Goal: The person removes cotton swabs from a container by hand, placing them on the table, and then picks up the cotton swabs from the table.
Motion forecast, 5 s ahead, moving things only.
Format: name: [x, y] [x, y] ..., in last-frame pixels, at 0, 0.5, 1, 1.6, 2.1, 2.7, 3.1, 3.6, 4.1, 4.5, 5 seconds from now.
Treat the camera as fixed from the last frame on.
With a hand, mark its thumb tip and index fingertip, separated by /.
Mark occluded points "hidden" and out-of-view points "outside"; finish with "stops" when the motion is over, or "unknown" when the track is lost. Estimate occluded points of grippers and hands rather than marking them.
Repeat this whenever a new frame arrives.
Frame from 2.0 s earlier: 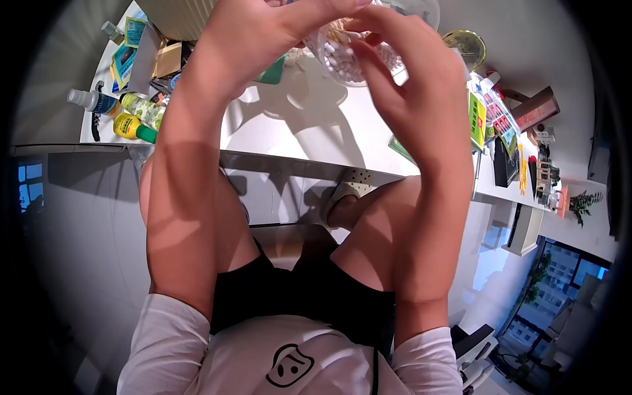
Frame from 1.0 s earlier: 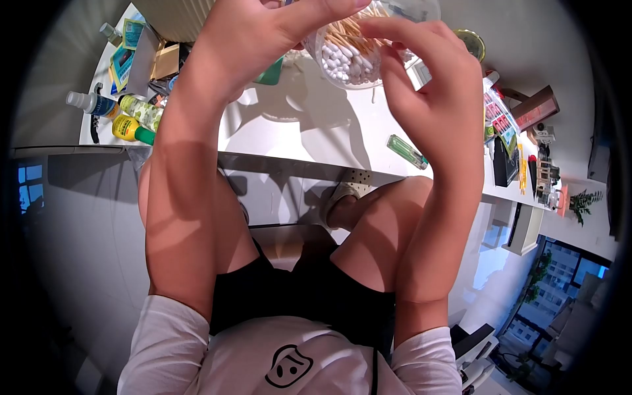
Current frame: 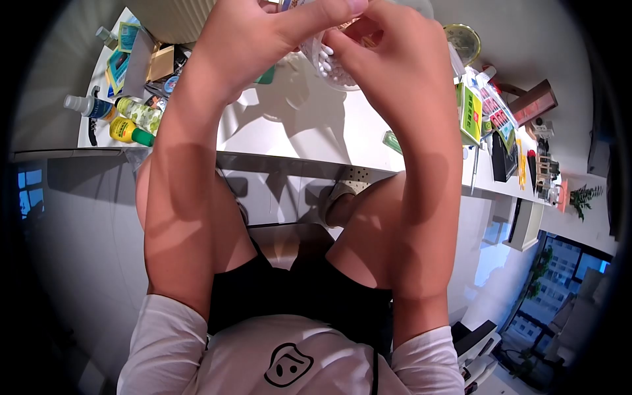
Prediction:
clear round plastic container of cotton swabs: [343, 43] [339, 44] [339, 44] [342, 35] [340, 28] [342, 28] [344, 27] [343, 28] [348, 25] [350, 30] [356, 22]
left hand: [354, 4]/outside [360, 6]/outside [359, 7]/outside outside outside outside outside outside outside outside outside
right hand: [335, 32]/[357, 38] [332, 30]/[355, 31] [331, 26]/[352, 28] [376, 47]/[367, 30] [357, 56]/[354, 41] [334, 60]/[340, 37] [343, 61]/[347, 42] [358, 34]/[361, 15] [378, 54]/[377, 27] [372, 42]/[376, 19] [394, 43]/outside

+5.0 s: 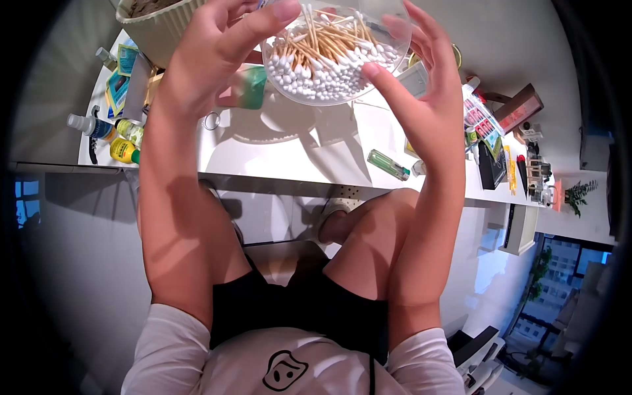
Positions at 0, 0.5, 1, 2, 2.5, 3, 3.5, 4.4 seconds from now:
clear round plastic container of cotton swabs: [334, 51] [338, 52] [340, 57] [329, 56] [324, 57] [322, 61] [325, 58] [328, 57]
left hand: [274, 6]/[275, 1] [310, 39]/[296, 7] [309, 38]/[298, 8] [326, 28]/[311, 0] [324, 37]/[306, 4] [334, 42]/[313, 2] [332, 35]/[309, 6] [320, 22]/[300, 5]
right hand: [369, 69]/[415, 12] [362, 61]/[369, 51] [369, 56]/[376, 47] [372, 45]/[373, 39] [338, 69]/[341, 60] [336, 70]/[346, 67] [352, 70]/[364, 42] [380, 43]/[385, 40]

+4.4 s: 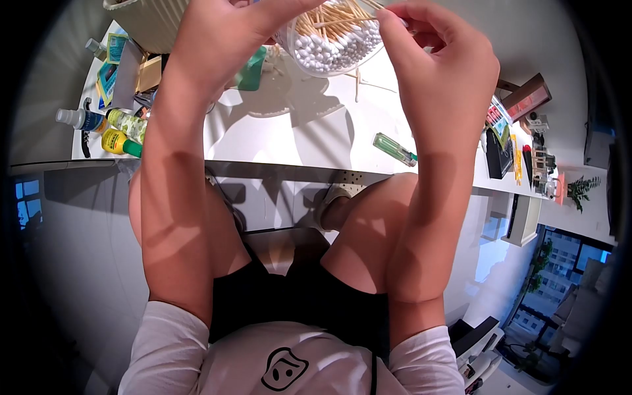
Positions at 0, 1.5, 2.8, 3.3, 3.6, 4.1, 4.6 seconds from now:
clear round plastic container of cotton swabs: [331, 30] [329, 25] [342, 41] [335, 35] [338, 37] [337, 43] [347, 56]
left hand: outside outside [341, 1]/outside outside [341, 8]/outside [368, 20]/outside [392, 46]/outside
right hand: [390, 15]/[395, 13] [403, 34]/[400, 17] [365, 19]/[370, 17] [391, 28]/[386, 9] [377, 34]/[373, 18] [356, 39]/[362, 37] [352, 27]/[357, 30]

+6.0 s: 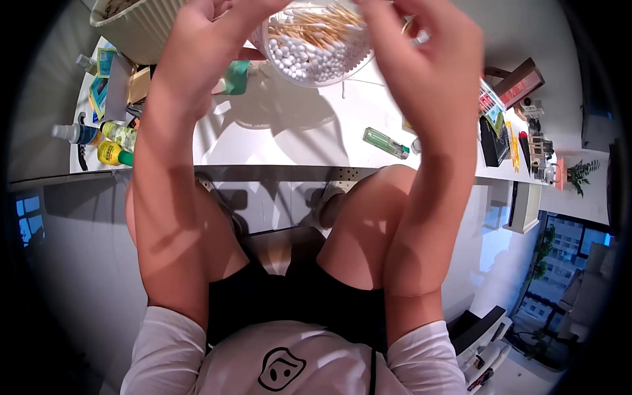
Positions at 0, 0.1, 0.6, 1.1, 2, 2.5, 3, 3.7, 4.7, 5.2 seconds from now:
clear round plastic container of cotton swabs: [316, 38] [312, 41] [313, 44] [315, 48] [315, 51] [318, 54] [321, 55] [316, 56] [318, 53] [312, 41]
left hand: outside outside/[256, 8] [308, 5]/outside [328, 10]/outside [284, 3]/[271, 3] [280, 1]/[281, 4] [291, 9]/[288, 10] [278, 2]/[277, 5] [292, 5]/[284, 4] outside
right hand: outside [321, 21]/[324, 20] [315, 29]/[320, 17] [325, 23]/[327, 8] [327, 30]/[326, 19] [332, 31]/[330, 5] [333, 29]/[332, 8] [328, 36]/[309, 33] [331, 24]/[326, 19] outside

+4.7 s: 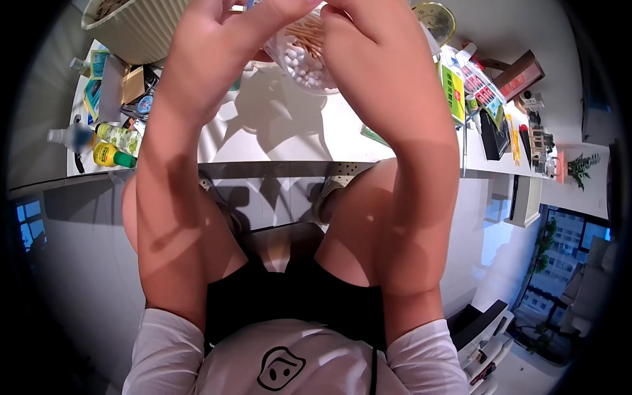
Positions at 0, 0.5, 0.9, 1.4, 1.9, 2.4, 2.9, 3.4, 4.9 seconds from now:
clear round plastic container of cotton swabs: [311, 45] [303, 32] [306, 23] [299, 32] [298, 35] [295, 41] [289, 39] [287, 39] [282, 29]
right hand: [323, 14]/[318, 9] outside outside [349, 13]/[351, 3] [341, 22]/[338, 8] [303, 29]/[300, 14] [299, 33]/[297, 27] [299, 28]/[298, 14] [342, 1]/outside

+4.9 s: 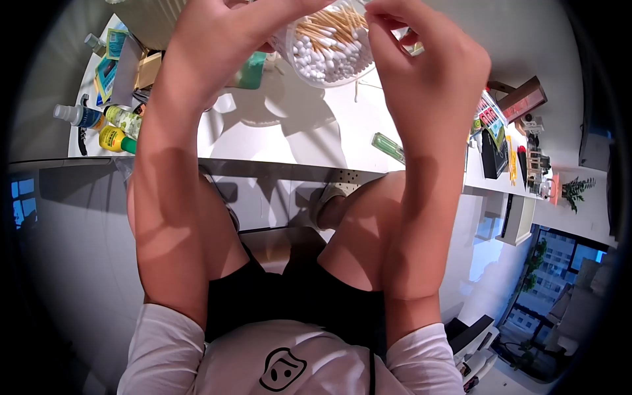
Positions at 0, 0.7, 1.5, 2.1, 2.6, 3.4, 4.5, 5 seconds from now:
clear round plastic container of cotton swabs: [331, 39] [323, 40] [331, 49] [336, 49] [331, 47] [331, 56] [338, 60] [334, 57]
left hand: outside [344, 2]/outside [365, 41]/outside [362, 17]/outside [342, 10]/outside [354, 14]/outside [365, 32]/outside [361, 25]/outside
right hand: [382, 20]/[385, 10] [362, 33]/[360, 22] [358, 49]/[346, 54] [350, 72]/[345, 61] [345, 54]/[338, 55] [340, 53]/[329, 43] [329, 35]/[339, 29] [352, 18]/[354, 33]

